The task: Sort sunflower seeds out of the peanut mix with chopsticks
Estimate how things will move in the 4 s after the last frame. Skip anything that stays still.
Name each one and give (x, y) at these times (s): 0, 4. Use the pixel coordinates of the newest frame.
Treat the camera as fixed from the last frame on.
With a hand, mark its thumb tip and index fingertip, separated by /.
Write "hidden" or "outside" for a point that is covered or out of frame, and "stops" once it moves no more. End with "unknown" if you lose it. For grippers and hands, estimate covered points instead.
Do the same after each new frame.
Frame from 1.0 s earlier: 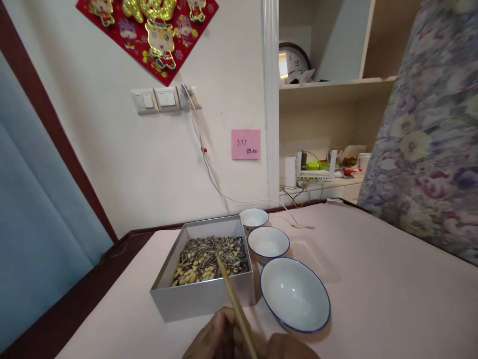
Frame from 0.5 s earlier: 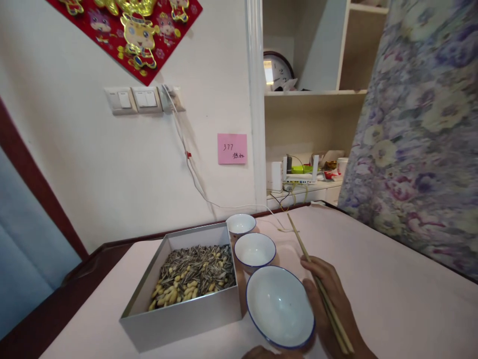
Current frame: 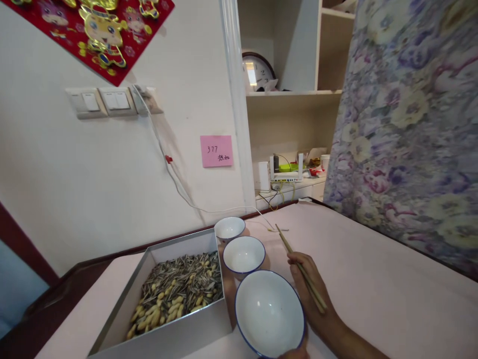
pair of wooden chopsticks: (302, 270) (214, 287)
left hand: (263, 321)/(267, 293) (194, 330)/(204, 310)
right hand: (293, 265)/(288, 257) (202, 279)/(204, 299)

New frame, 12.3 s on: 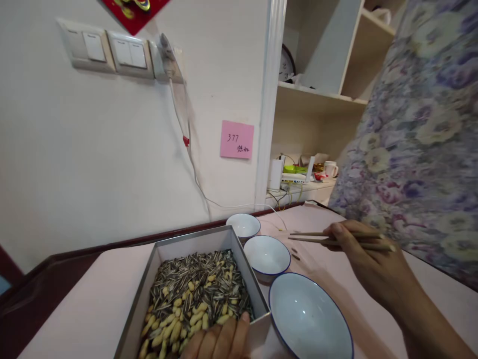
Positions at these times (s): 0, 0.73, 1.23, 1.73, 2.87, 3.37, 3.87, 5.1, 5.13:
pair of wooden chopsticks: (340, 239) (281, 260) (263, 263) (265, 262) (316, 241) (264, 271) (306, 248) (262, 277) (261, 276)
right hand: (332, 224)/(327, 238) (267, 247)/(270, 274) (249, 246)/(259, 272) (251, 245)/(260, 271) (306, 222)/(290, 235) (248, 256)/(259, 281) (294, 227)/(287, 254) (252, 268)/(256, 288) (250, 268)/(256, 289)

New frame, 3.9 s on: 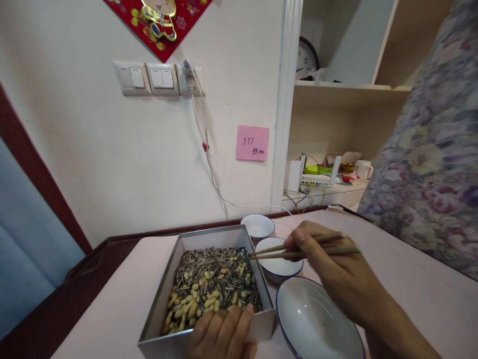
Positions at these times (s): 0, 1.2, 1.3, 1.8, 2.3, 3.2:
pair of wooden chopsticks: (305, 249) (265, 271) (264, 271) (272, 264) (351, 235) (271, 273)
right hand: (293, 228)/(289, 253) (255, 261)/(260, 281) (254, 262)/(260, 282) (262, 254)/(264, 274) (334, 226)/(334, 230) (258, 264)/(264, 285)

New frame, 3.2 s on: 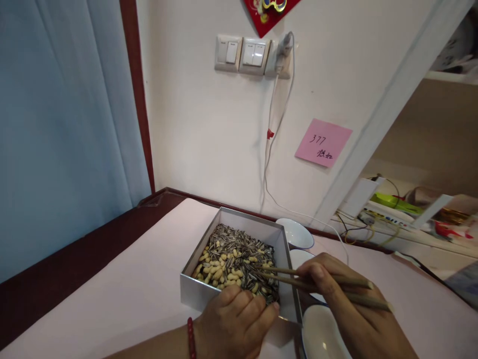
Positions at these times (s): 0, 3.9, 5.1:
pair of wooden chopsticks: (321, 284) (376, 314) (313, 283)
right hand: (309, 268)/(304, 291) (340, 288)/(332, 307) (299, 262)/(304, 292)

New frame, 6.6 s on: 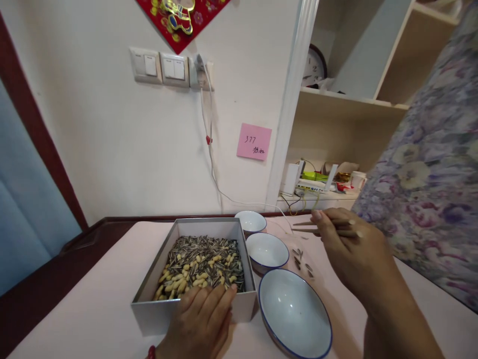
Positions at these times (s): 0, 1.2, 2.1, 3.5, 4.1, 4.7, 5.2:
pair of wooden chopsticks: (327, 228) (288, 243) (254, 256) (270, 250) (318, 233) (249, 259) (295, 244)
right hand: (314, 212)/(312, 227) (277, 226)/(271, 244) (243, 242)/(251, 267) (261, 235)/(261, 257) (303, 218)/(297, 228) (240, 244)/(249, 266) (282, 226)/(275, 241)

